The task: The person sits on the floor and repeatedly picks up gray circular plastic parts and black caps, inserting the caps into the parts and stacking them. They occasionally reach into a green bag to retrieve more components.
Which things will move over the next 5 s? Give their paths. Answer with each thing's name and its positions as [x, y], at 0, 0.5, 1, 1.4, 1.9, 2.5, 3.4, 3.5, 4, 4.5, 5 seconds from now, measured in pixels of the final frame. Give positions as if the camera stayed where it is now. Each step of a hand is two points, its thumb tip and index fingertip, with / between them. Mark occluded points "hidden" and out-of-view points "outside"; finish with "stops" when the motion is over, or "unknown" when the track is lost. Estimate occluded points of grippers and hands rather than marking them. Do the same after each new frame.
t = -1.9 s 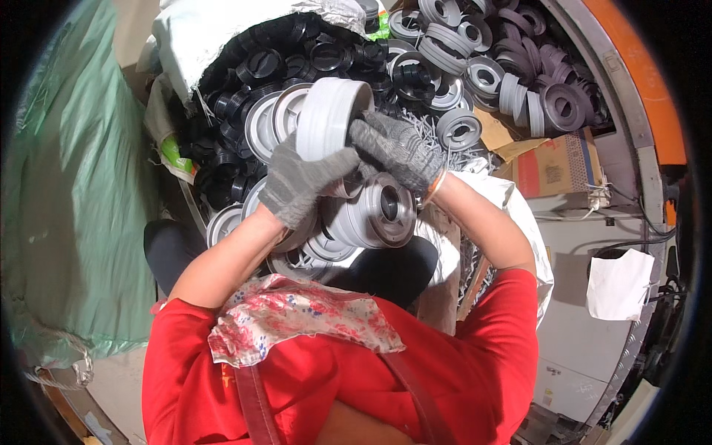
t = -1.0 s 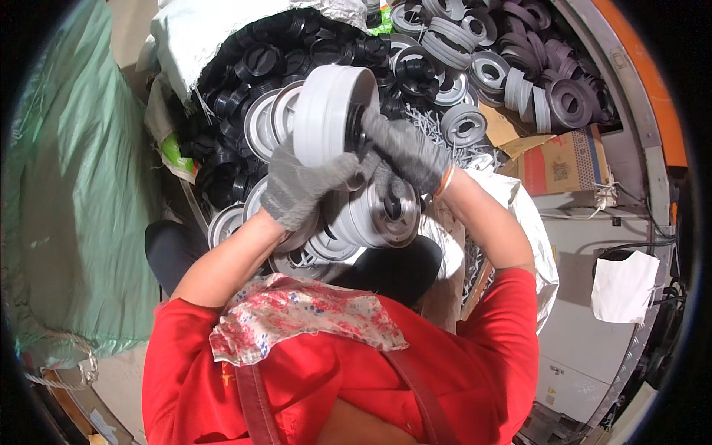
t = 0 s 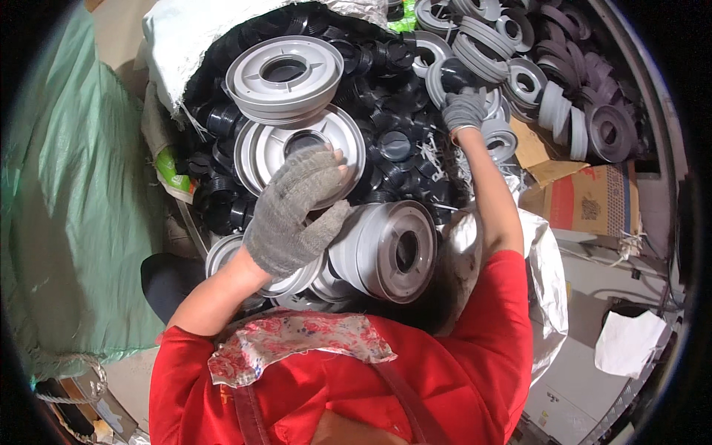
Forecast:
gray circular plastic part: [489, 106] [400, 248] [342, 374] [355, 309] [361, 217] [336, 246] [367, 275] stops
black threaded cap: [454, 76] [449, 193] [396, 194] [385, 239] [385, 182] [331, 250] [359, 229] [359, 229] [359, 229] hidden hidden
gray circular plastic part: [496, 142] [496, 142] [496, 142] [496, 142] [496, 142] [485, 134] [306, 108] [295, 115] [320, 141] [341, 151] [359, 194]
black threaded cap: hidden hidden hidden hidden hidden hidden hidden hidden [341, 150] [371, 173] [359, 212]
left hand: [341, 207]/[344, 167] [416, 185]/[408, 171] [360, 243]/[366, 237] [353, 245]/[370, 229] [382, 261]/[359, 195] [325, 259]/[335, 230] [260, 118]/[274, 96] [261, 128]/[259, 99] [298, 195]/[309, 183] [330, 252]/[328, 195] [350, 285]/[365, 233]
right hand: [449, 100]/[452, 95] [445, 216]/[441, 201] [387, 232]/[404, 162] [392, 257]/[365, 221] [367, 227]/[398, 151] [480, 118]/[493, 125] [389, 87]/[400, 80] [389, 88]/[397, 79] [338, 187]/[343, 105] [350, 218]/[372, 158] [438, 105]/[444, 105]

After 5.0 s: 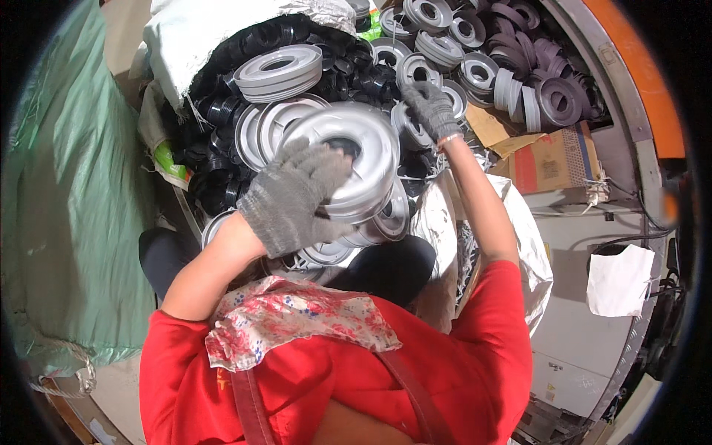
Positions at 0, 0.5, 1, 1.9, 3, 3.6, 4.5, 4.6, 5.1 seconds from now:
gray circular plastic part: [339, 156] [350, 171] stops
black threaded cap: [342, 150] [352, 166] stops
gray circular plastic part: [412, 125] [424, 106] [281, 75] [304, 98] [320, 104] [321, 85] [293, 139] [287, 142] [252, 174]
black threaded cap: hidden hidden hidden [304, 106] [323, 112] [331, 94] [302, 154] [290, 156] [259, 205]
left hand: [337, 217]/[347, 164] [294, 113]/[301, 114] [234, 77]/[261, 70] [272, 111]/[287, 102] [297, 104]/[314, 93] [301, 126]/[300, 101] [266, 176]/[275, 168] [280, 193]/[267, 173] [195, 206]/[228, 182]
right hand: [400, 88]/[406, 91] [420, 98]/[429, 96] [349, 97]/[336, 65] [324, 134]/[288, 109] [343, 140]/[316, 116] [341, 131]/[333, 52] [305, 185]/[302, 104] [276, 176]/[301, 110] [241, 232]/[244, 149]

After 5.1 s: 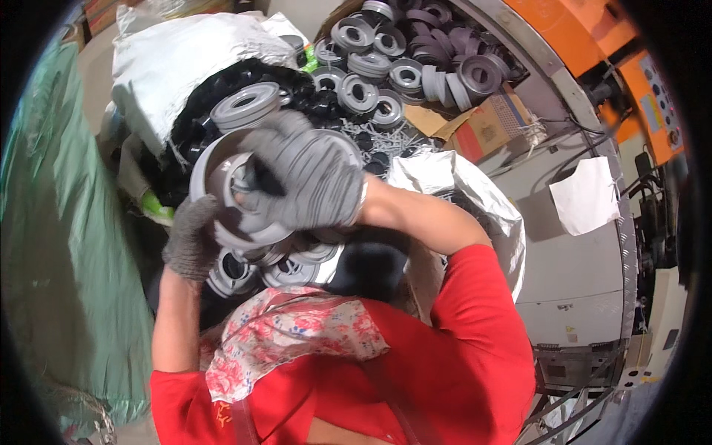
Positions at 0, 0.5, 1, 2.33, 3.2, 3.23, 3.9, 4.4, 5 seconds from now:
gray circular plastic part: [243, 187] [233, 215] [235, 195] [213, 213] hidden hidden hidden hidden hidden
black threaded cap: [265, 178] [253, 213] [266, 189] [241, 216] hidden hidden hidden hidden hidden
large green woven bag: [67, 256] [67, 256] [67, 256] [67, 256] [67, 256] [67, 256] [35, 313] [42, 269] [37, 262]
left hand: [210, 196]/[231, 183] [226, 236]/[236, 202] [269, 252]/[230, 202] [242, 250]/[221, 209] unknown
right hand: [253, 201]/[250, 141] [255, 240]/[232, 186] [252, 216]/[264, 159] [243, 244]/[244, 204] [147, 124]/[127, 74] [124, 107]/[98, 62] unknown

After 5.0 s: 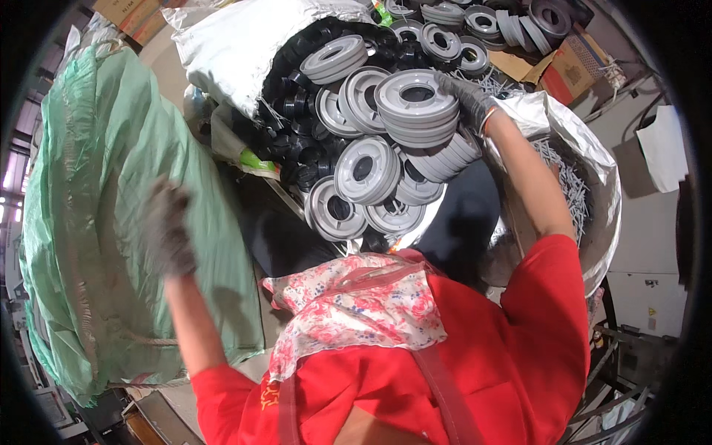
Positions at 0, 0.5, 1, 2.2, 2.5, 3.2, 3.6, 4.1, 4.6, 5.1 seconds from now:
gray circular plastic part: [334, 59] [335, 57] [382, 89] hidden hidden hidden hidden hidden hidden hidden
black threaded cap: [332, 52] [332, 53] [389, 88] hidden hidden hidden hidden hidden hidden hidden
gray circular plastic part: [421, 129] [425, 129] [439, 89] hidden hidden hidden hidden hidden hidden hidden
gray circular plastic part: [416, 100] [431, 105] [433, 64] hidden hidden hidden hidden hidden hidden hidden
black threaded cap: [417, 95] [433, 98] hidden hidden hidden hidden hidden hidden hidden hidden
stack of gray circular plastic parts: [445, 156] [445, 156] [445, 156] [445, 156] [445, 156] [437, 141] [436, 152] [438, 149] [442, 116] hidden
gray circular plastic part with black cap: [367, 170] [367, 170] [367, 170] [367, 170] [367, 170] [367, 172] [375, 188] [394, 143] [440, 129] hidden
gray circular plastic part with black cap: [367, 99] [367, 99] [378, 117] hidden hidden hidden hidden hidden hidden hidden
gray circular plastic part with black cap: [335, 111] [335, 111] [351, 123] hidden hidden hidden hidden hidden hidden hidden
left hand: [155, 197]/[165, 179] [322, 60]/[340, 68] [351, 73]/[330, 69] unknown
right hand: [442, 77]/[435, 84] [457, 104]/[443, 95] [475, 85]/[453, 78] unknown

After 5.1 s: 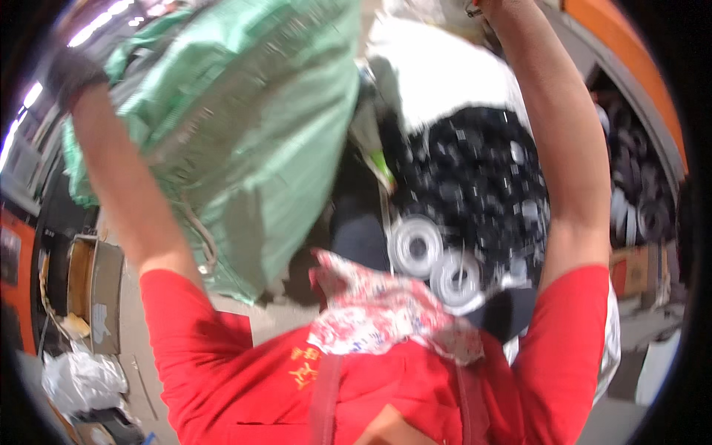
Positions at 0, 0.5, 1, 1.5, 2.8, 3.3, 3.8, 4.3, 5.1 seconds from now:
gray circular plastic part with black cap: [416, 247] [419, 248] [438, 226] hidden hidden hidden hidden hidden hidden
gray circular plastic part with black cap: [456, 278] [458, 276] [458, 274] [469, 212] hidden hidden hidden hidden hidden
gray circular plastic part: [561, 183] [561, 183] [561, 183] [561, 183] [561, 183] [551, 190] [535, 192] stops
gray circular plastic part: [573, 208] [573, 208] [573, 208] [573, 208] [573, 208] [572, 210] [554, 224] [554, 224] hidden
gray circular plastic part: hidden [597, 187] [597, 187] [597, 187] [597, 187] [597, 187] [597, 187] [587, 197] [539, 247]
left hand: outside [420, 247]/[397, 220] [429, 245]/[422, 224] [431, 188]/[442, 174] [456, 224]/[459, 200] [447, 228]/[453, 206] [448, 225]/[454, 204] stops
right hand: outside [466, 271]/[477, 265] [466, 262]/[475, 249] [509, 217]/[508, 198] [564, 216]/[567, 226] [557, 199]/[565, 211] [559, 207]/[563, 207] [577, 217]/[581, 213] [618, 217]/[626, 208]

